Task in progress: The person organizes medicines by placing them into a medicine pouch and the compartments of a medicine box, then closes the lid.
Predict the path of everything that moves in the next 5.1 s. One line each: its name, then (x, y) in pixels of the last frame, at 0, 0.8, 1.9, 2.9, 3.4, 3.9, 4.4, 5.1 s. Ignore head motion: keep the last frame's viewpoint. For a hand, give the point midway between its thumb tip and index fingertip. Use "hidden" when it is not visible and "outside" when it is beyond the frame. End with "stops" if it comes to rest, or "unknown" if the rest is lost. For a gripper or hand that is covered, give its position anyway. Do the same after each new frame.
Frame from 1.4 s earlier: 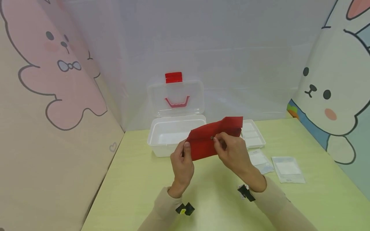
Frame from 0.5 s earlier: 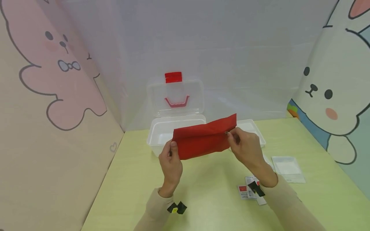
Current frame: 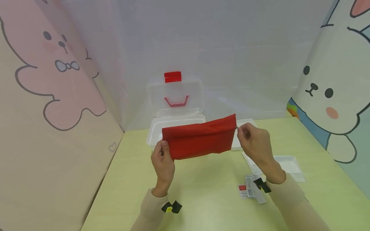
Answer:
red zippered pouch: (200, 139) (199, 140) (197, 145) (172, 130) (169, 124) (172, 131) (175, 133) (176, 136)
left hand: (169, 141) (167, 141) (167, 138) (145, 121) (142, 117) (146, 120) (149, 120) (151, 127)
right hand: (240, 132) (235, 127) (226, 132) (202, 119) (195, 115) (196, 122) (198, 125) (198, 128)

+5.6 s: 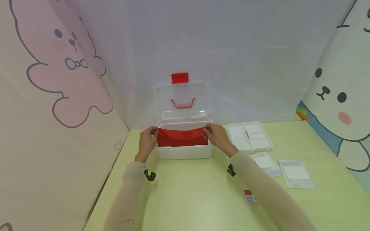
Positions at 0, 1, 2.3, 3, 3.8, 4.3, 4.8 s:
left hand: (157, 130) (159, 129) (182, 125) (216, 133) (234, 141) (232, 144) (234, 147)
right hand: (204, 130) (205, 125) (237, 120) (260, 127) (270, 134) (269, 138) (269, 142)

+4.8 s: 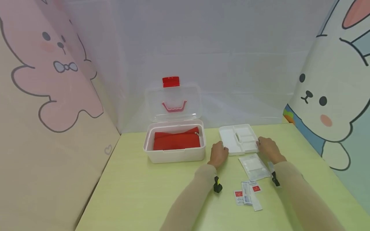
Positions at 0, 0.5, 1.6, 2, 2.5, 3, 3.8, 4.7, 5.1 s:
white compartment tray: (239, 139) (242, 136) (235, 132) (229, 145) (220, 170) (214, 183) (212, 185) stops
left hand: (225, 149) (226, 146) (213, 139) (204, 155) (194, 182) (189, 195) (189, 193) (204, 211) (196, 207)
right hand: (258, 144) (263, 140) (260, 134) (253, 147) (243, 172) (235, 186) (232, 183) (217, 162) (219, 164)

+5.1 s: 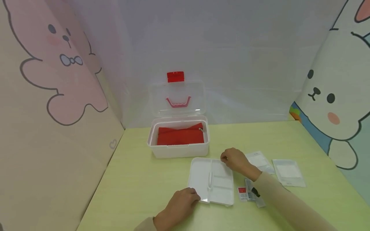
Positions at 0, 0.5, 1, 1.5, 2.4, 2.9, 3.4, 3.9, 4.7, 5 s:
white compartment tray: (212, 181) (210, 181) (210, 180) (210, 178) stops
white and blue gauze packet: (260, 162) (260, 162) (260, 162) (260, 162) (260, 162) (260, 162) (260, 162) (260, 162) (255, 161) (254, 158)
left hand: (198, 201) (190, 191) (186, 181) (187, 168) (190, 163) (191, 174) (190, 170) (191, 174) stops
right hand: (221, 160) (229, 166) (232, 174) (231, 175) (233, 178) (233, 177) (236, 168) (255, 157) (259, 157) (261, 153)

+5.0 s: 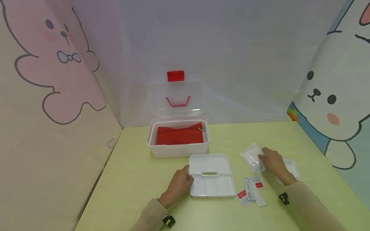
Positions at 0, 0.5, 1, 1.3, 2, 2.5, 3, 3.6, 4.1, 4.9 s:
white and blue gauze packet: (254, 158) (248, 149) (228, 152) (215, 157) (209, 166) stops
right hand: (261, 153) (253, 144) (229, 152) (218, 160) (210, 168) (209, 168) (208, 168) (214, 161) (245, 150) (284, 163)

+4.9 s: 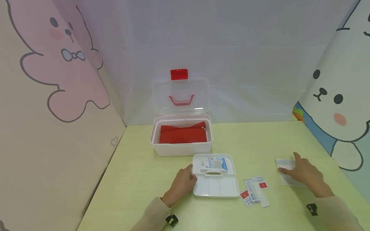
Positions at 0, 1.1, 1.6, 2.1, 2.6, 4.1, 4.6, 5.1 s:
white and blue gauze packet: (290, 173) (289, 168) (275, 151) (245, 146) (215, 158) (213, 164) stops
right hand: (287, 162) (297, 158) (282, 142) (249, 143) (217, 160) (208, 167) (208, 168) (213, 162)

